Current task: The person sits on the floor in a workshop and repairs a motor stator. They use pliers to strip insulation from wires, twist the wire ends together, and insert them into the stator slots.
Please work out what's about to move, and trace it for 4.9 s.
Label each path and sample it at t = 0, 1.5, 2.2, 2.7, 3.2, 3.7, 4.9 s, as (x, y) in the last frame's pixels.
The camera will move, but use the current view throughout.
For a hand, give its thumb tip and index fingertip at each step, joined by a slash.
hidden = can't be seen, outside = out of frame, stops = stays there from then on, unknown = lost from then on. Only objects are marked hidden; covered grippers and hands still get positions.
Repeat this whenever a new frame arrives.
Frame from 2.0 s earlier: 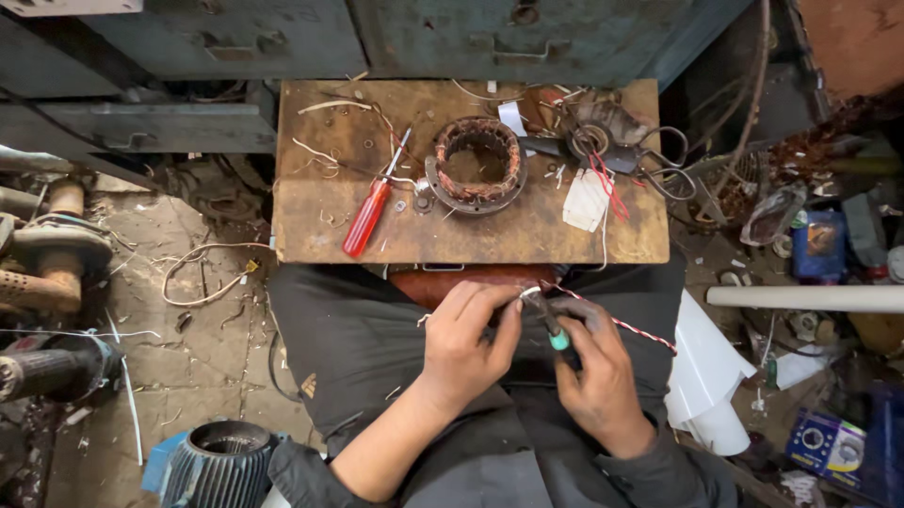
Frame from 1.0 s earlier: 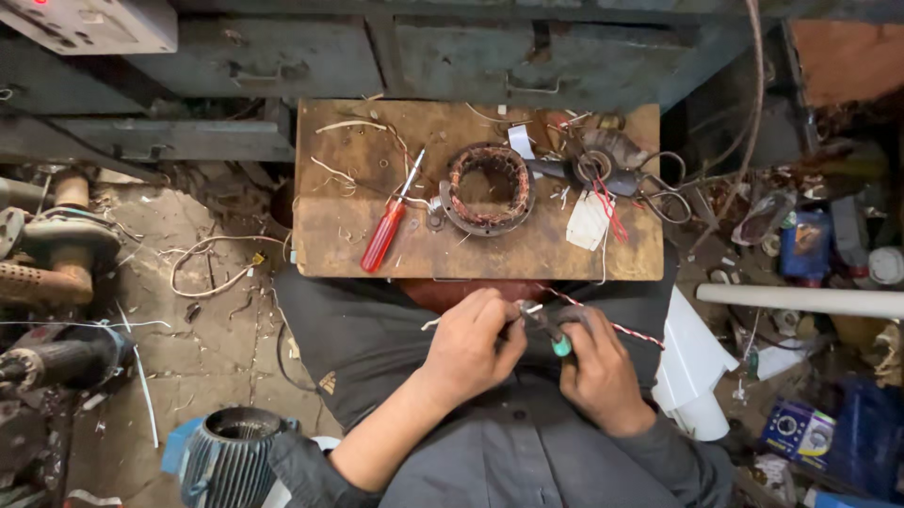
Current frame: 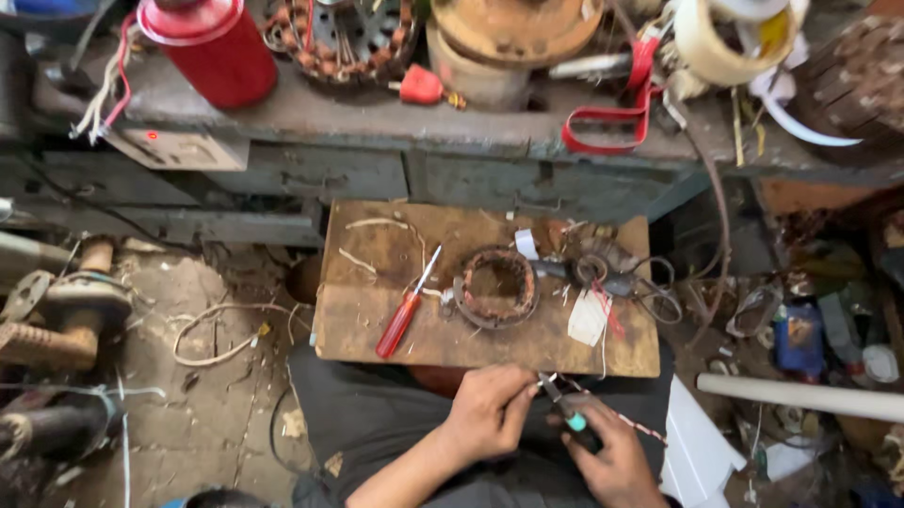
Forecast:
green-handled cutting pliers: (569, 411) (557, 335) (550, 335) (557, 355) stops
copper-wound motor stator: (496, 288) (496, 288) (496, 288) (494, 306) (499, 318) (494, 335) (495, 336)
short white wire: (538, 382) (463, 397) (492, 380) (485, 408) (486, 422) (491, 442) (505, 409)
left hand: (532, 390)/(532, 387) (459, 404)/(473, 402) (486, 390)/(491, 380) (481, 416)/(489, 408) (480, 429)/(489, 421) (481, 447)/(491, 443) (503, 421)/(509, 406)
right hand: (566, 440)/(561, 408) (552, 366)/(557, 342) (538, 350)/(544, 346) (516, 305)/(542, 290) (524, 309)/(535, 292) (526, 323)/(537, 303) (531, 391)/(541, 370)

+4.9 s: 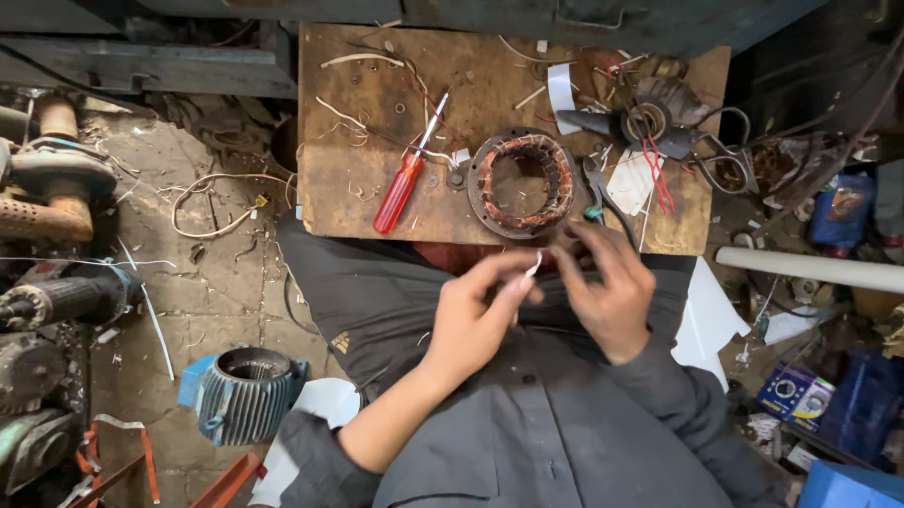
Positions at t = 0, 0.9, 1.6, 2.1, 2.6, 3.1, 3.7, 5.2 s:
short white wire: (528, 271) (489, 275) (492, 271) (494, 270) (543, 260) stops
left hand: (526, 284)/(533, 267) (530, 256)/(531, 245) (537, 259)/(538, 246) (540, 257)/(541, 245) (543, 259)/(547, 252) (545, 256)/(550, 252) (543, 257)/(546, 251) (539, 254)/(543, 247)
right hand: (562, 250)/(578, 227) (555, 262)/(563, 255) (565, 258)/(565, 244) (559, 258)/(566, 248) (573, 254)/(568, 260) (565, 257)/(570, 252) (567, 251)/(561, 259) (570, 253)/(569, 252)

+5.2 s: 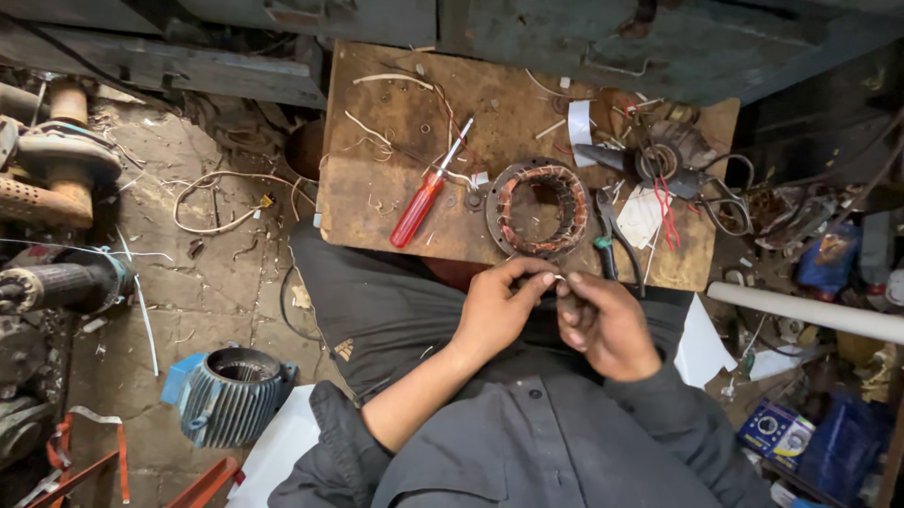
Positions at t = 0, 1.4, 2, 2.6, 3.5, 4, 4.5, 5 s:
short white wire: (551, 278) (556, 277) (556, 277) (554, 275) (550, 277) (548, 275) (553, 302) (560, 323)
left hand: (547, 277)/(550, 270) (549, 279)/(551, 271) (546, 278)/(550, 270) (545, 277)/(551, 270) (547, 279)/(549, 274) (534, 280)/(550, 266) (557, 309)/(574, 300) (561, 294)/(574, 291)
right hand: (576, 278)/(574, 276) (581, 277)/(565, 294) (592, 279)/(594, 266) (573, 281)/(580, 268) (561, 269)/(571, 271) (570, 299)/(570, 305) (557, 325)/(550, 318) (560, 341)/(555, 304)

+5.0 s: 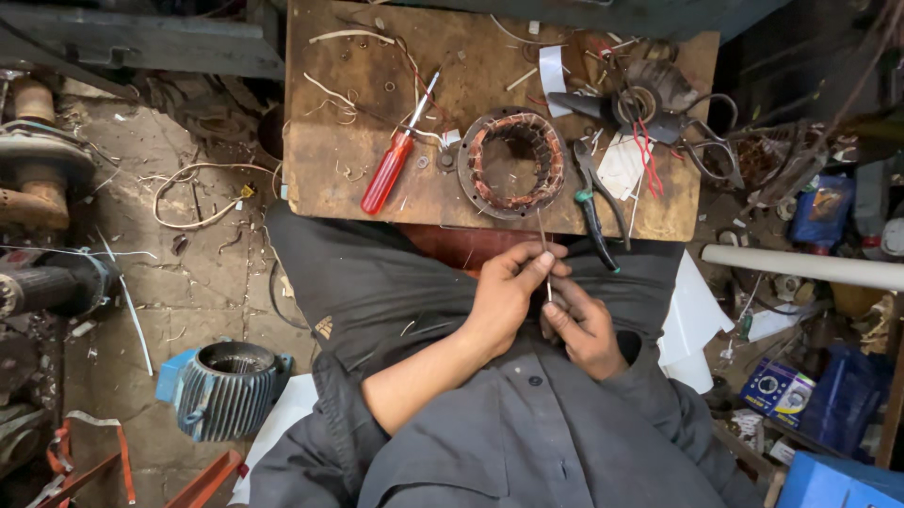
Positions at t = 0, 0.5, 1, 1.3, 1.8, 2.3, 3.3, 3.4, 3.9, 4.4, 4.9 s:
short white wire: (329, 92) (329, 92) (329, 92) (329, 92) (328, 91) (295, 232) (489, 282) (495, 276) (462, 259) (454, 255) (453, 251)
left hand: (547, 257)/(561, 254) (545, 255)/(558, 252) (540, 276)/(544, 252) (509, 320)/(508, 284) (420, 147)/(423, 122) (411, 210)/(410, 193) (483, 291)/(487, 288) (489, 284)/(492, 281) (499, 236)/(498, 223) (505, 242)/(506, 228) (508, 242)/(508, 229)
right hand: (549, 308)/(543, 271) (548, 319)/(542, 271) (560, 312)/(564, 282) (610, 257)/(611, 247) (606, 252)/(607, 241) (537, 147)/(573, 122) (559, 271)/(558, 244) (538, 295)/(528, 265) (536, 255)/(535, 245) (527, 238)/(531, 223) (526, 239)/(534, 229)

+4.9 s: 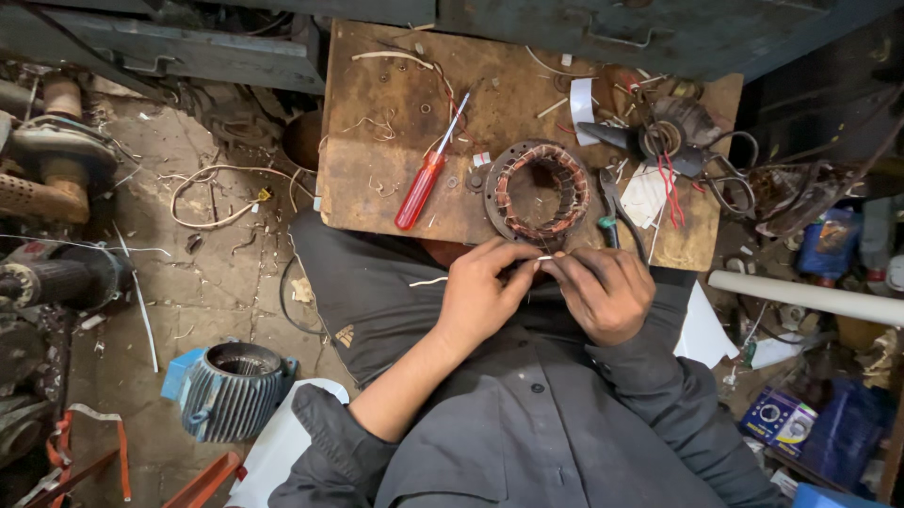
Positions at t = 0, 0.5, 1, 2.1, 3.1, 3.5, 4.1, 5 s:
short white wire: (480, 271) (485, 270) (484, 271) (488, 276) (488, 266) (490, 269) (489, 270) (548, 250)
right hand: (552, 263)/(562, 254) (585, 241)/(593, 232) (578, 255)/(571, 256) (585, 258)/(592, 246) (573, 259)/(585, 243) (590, 248)/(592, 238) (570, 252)/(572, 243) (574, 240)/(567, 249)

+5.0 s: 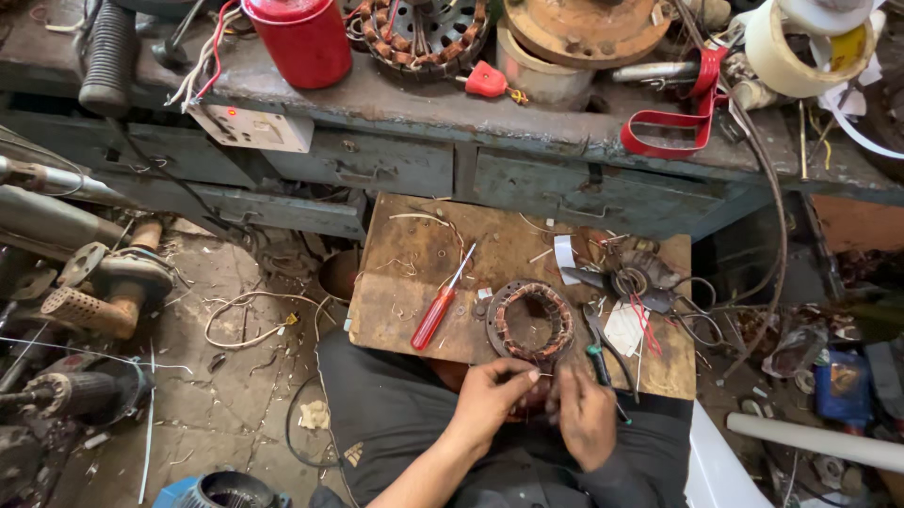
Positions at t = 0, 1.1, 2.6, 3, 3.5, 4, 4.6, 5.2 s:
short white wire: (537, 375) (532, 370) (518, 388) (527, 433) (527, 438) (524, 442) (522, 455) hidden
thin red wire: (644, 326) (644, 326) (644, 326) (644, 326) (644, 326) (644, 326) (644, 326) (626, 322)
left hand: (534, 377)/(537, 376) (531, 371)/(532, 373) (525, 409)/(536, 396) (519, 399)/(533, 390) (521, 398)/(532, 386) (520, 396)/(528, 382) (514, 404)/(517, 390) (475, 386)/(461, 365)
right hand: (560, 369)/(555, 377) (538, 361)/(549, 367) (526, 434)/(523, 424) (531, 452)/(527, 419) (531, 462)/(526, 424) (527, 467)/(521, 420) (579, 433)/(582, 415) (625, 337)/(639, 329)

